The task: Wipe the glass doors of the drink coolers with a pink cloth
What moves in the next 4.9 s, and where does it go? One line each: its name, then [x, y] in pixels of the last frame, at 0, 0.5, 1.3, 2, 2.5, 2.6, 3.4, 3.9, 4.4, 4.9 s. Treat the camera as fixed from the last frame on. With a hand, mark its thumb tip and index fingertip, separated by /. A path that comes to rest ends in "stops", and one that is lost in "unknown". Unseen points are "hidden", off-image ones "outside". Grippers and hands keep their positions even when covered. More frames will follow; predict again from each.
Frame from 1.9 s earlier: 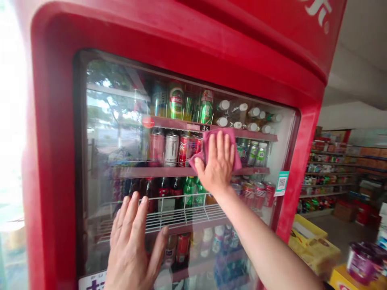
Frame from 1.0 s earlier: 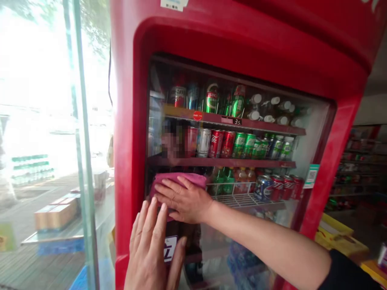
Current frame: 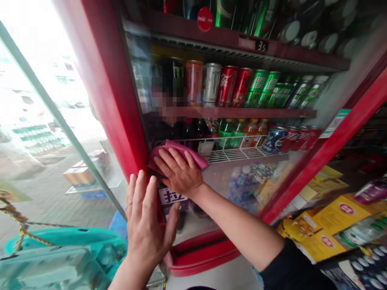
pink cloth: [178, 157] [217, 158] [239, 156] [309, 146] [278, 142] [273, 144] [242, 141] [278, 129] [260, 134] [245, 107]
left hand: [172, 204]/[153, 181] [175, 206]/[157, 184] [224, 178]/[225, 154] [264, 169]/[272, 146] [252, 167]/[257, 144] [253, 167]/[258, 144] [217, 175]/[213, 155] [205, 177]/[198, 157] [206, 174]/[200, 152] [187, 179]/[172, 157]
right hand: [160, 180]/[154, 158] [196, 167]/[213, 148] [219, 167]/[230, 148] [298, 148]/[315, 140] [262, 148]/[279, 133] [253, 153]/[270, 135] [223, 154]/[236, 132] [256, 134]/[287, 117] [237, 144]/[259, 122] [217, 115]/[246, 85]

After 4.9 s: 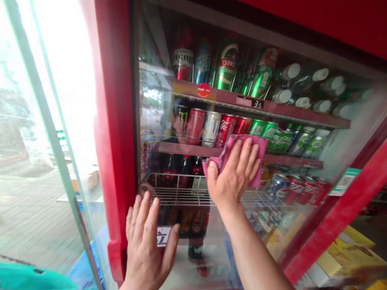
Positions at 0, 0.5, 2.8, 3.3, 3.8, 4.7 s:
pink cloth: [239, 160] [169, 200] [309, 141] [371, 139] [315, 154] [233, 142]
left hand: [171, 225]/[156, 201] [155, 242]/[134, 219] unknown
right hand: [211, 161]/[241, 139] [148, 223]/[136, 207] [280, 154]/[298, 128] [343, 140]/[373, 122] [286, 154]/[321, 138] [202, 152]/[227, 123]

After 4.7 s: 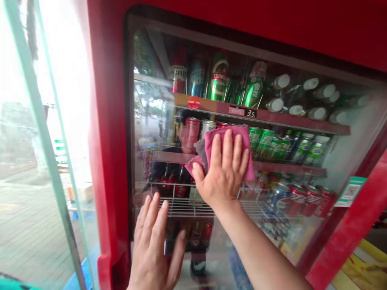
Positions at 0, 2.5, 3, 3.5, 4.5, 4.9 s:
pink cloth: [224, 152] [284, 212] [330, 205] [308, 203] [273, 203] [183, 202]
right hand: [195, 162]/[218, 133] [263, 220]/[275, 202] [319, 200]/[349, 199] [287, 210]/[309, 195] [253, 204]/[282, 192] [160, 221]/[166, 196]

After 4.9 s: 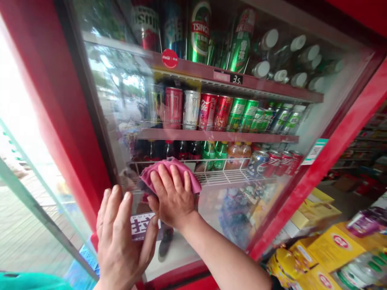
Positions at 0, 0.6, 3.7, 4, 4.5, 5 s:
pink cloth: [171, 176] [219, 170] [129, 196] [152, 177] [169, 158] [190, 169]
left hand: [154, 217]/[129, 197] [121, 240]/[84, 223] [158, 215]/[140, 184] [173, 185]/[153, 164] [189, 172]/[186, 149] [205, 184]/[210, 165]
right hand: [149, 196]/[151, 173] [204, 172]/[230, 158] [165, 287]/[158, 267] [202, 253]/[197, 228] [227, 210]/[236, 183] [232, 206]/[237, 183]

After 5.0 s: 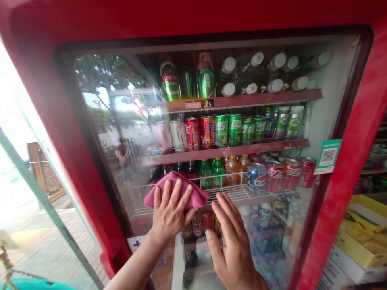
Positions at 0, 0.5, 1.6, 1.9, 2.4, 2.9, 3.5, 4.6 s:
pink cloth: [175, 191] [150, 143] [190, 154] [209, 102] [214, 166] [248, 170] [264, 116] [286, 141]
left hand: [195, 205]/[190, 186] [179, 154]/[159, 126] [210, 177]/[211, 149] [237, 126]/[229, 86] [230, 182]/[232, 158] [264, 193]/[273, 167] [284, 140]/[285, 104] [302, 168]/[317, 137]
right hand: [212, 230]/[214, 204] [217, 221]/[219, 196] [235, 216]/[233, 197] [253, 209]/[251, 191] [277, 195]/[283, 173] [283, 186]/[294, 163] [297, 176]/[306, 156] [311, 195]/[318, 175]

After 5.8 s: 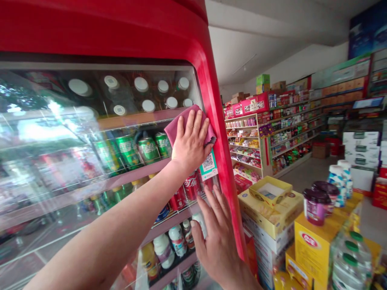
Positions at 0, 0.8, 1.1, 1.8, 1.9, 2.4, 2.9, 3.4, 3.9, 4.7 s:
pink cloth: [190, 129] [197, 183] [171, 163] [148, 214] [131, 192] [123, 198] [62, 161] [60, 215] [1, 226] outside
left hand: [213, 145]/[208, 119] [210, 197]/[217, 178] [194, 181]/[190, 153] [171, 233]/[172, 206] [160, 208]/[153, 180] [155, 211]/[142, 186] [115, 176]/[82, 143] [108, 224]/[76, 200] [66, 234]/[22, 206] outside
right hand: [199, 219]/[198, 197] [200, 229]/[200, 205] [198, 228]/[197, 207] [176, 237]/[175, 213] [177, 235]/[175, 212] [163, 242]/[163, 218] [139, 246]/[137, 220] [75, 268]/[77, 235] outside/[16, 266] outside

